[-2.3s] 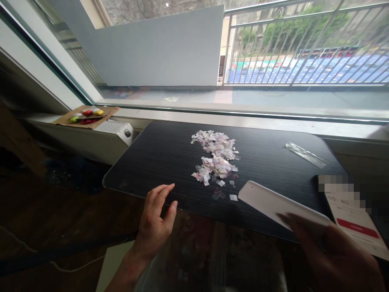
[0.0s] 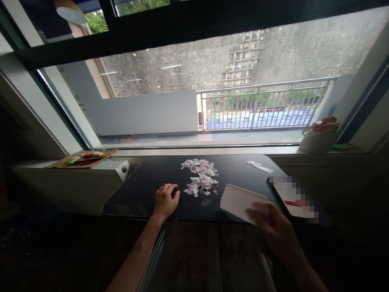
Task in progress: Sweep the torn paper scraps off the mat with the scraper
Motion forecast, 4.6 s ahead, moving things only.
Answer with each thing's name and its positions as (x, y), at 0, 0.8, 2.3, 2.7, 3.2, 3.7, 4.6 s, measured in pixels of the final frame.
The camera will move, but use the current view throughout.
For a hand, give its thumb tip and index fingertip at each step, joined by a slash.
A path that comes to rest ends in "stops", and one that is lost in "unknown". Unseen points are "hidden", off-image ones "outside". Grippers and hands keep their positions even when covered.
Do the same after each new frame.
white plastic scraper: (246, 204) (226, 196) (227, 207) (229, 205) (221, 208) (220, 213) (250, 194)
right hand: (253, 207)/(254, 205) (233, 201)/(232, 199) (233, 213)/(235, 210) (235, 211)/(236, 208) (228, 211)/(227, 209) (228, 217)/(228, 213) (259, 197)/(259, 195)

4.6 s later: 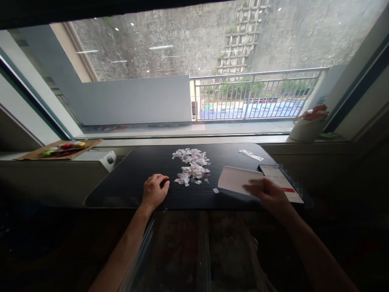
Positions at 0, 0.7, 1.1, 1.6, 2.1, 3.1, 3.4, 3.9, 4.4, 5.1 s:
white plastic scraper: (241, 181) (236, 189) (234, 189) (228, 171) (215, 172) (238, 184) (240, 188) (240, 188) (244, 190) (241, 202)
right hand: (249, 183)/(249, 182) (245, 189)/(244, 187) (242, 192)/(241, 188) (235, 173)/(235, 171) (220, 174)/(222, 173) (247, 186)/(246, 183) (248, 190)/(247, 185) (249, 190)/(248, 186) (252, 192)/(252, 188) (245, 212)/(247, 207)

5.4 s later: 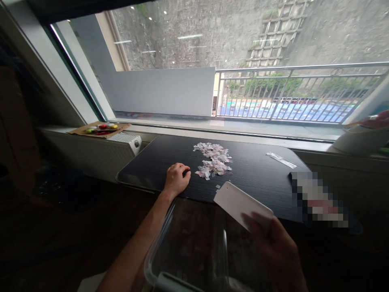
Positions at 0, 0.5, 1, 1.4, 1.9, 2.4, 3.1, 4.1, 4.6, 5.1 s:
white plastic scraper: (244, 207) (261, 206) (249, 190) (237, 193) (236, 180) (227, 172) (244, 180) (235, 180) (226, 186) (206, 196)
right hand: (247, 221)/(248, 215) (267, 215)/(269, 212) (254, 197)/(256, 193) (245, 197)/(244, 195) (239, 187)/(242, 184) (235, 179)/(234, 176) (250, 186)/(252, 182) (242, 187)/(242, 184) (237, 191)/(237, 189) (217, 202)/(213, 199)

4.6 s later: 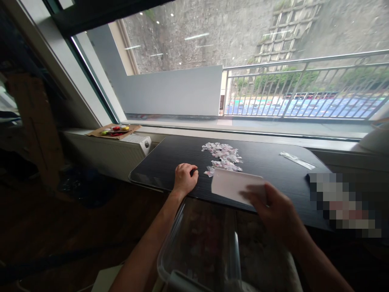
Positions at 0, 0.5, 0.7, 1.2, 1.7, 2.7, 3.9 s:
white plastic scraper: (237, 187) (217, 197) (256, 184) (255, 178) (254, 186) (278, 196) (234, 174)
right hand: (249, 192)/(249, 190) (228, 202)/(224, 200) (264, 193)/(262, 188) (270, 185)/(265, 181) (266, 190)/(264, 189) (291, 199)/(286, 196) (243, 176)/(240, 174)

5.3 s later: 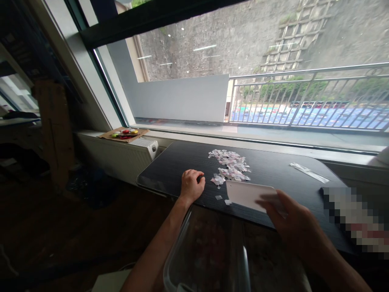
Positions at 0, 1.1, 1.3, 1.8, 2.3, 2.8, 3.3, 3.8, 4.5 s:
white plastic scraper: (251, 196) (287, 202) (279, 199) (289, 208) (262, 192) (238, 182) (241, 196) (234, 199) (237, 180)
right hand: (261, 203)/(256, 199) (293, 205)/(294, 204) (295, 203)/(292, 201) (301, 213)/(299, 209) (273, 196)/(270, 192) (244, 186)/(244, 185) (247, 198)/(247, 195) (241, 201)/(240, 199) (245, 186)/(245, 184)

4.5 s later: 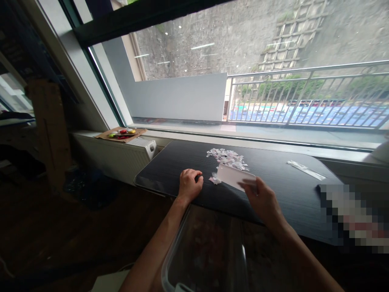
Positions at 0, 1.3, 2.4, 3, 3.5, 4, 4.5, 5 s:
white plastic scraper: (236, 178) (245, 192) (251, 186) (259, 190) (247, 195) (238, 188) (228, 186) (266, 193)
right hand: (244, 185)/(244, 182) (254, 197)/(252, 194) (264, 192)/(261, 188) (273, 197)/(269, 193) (257, 198)/(257, 198) (250, 194)/(247, 192) (240, 191)/(235, 188) (284, 200)/(279, 196)

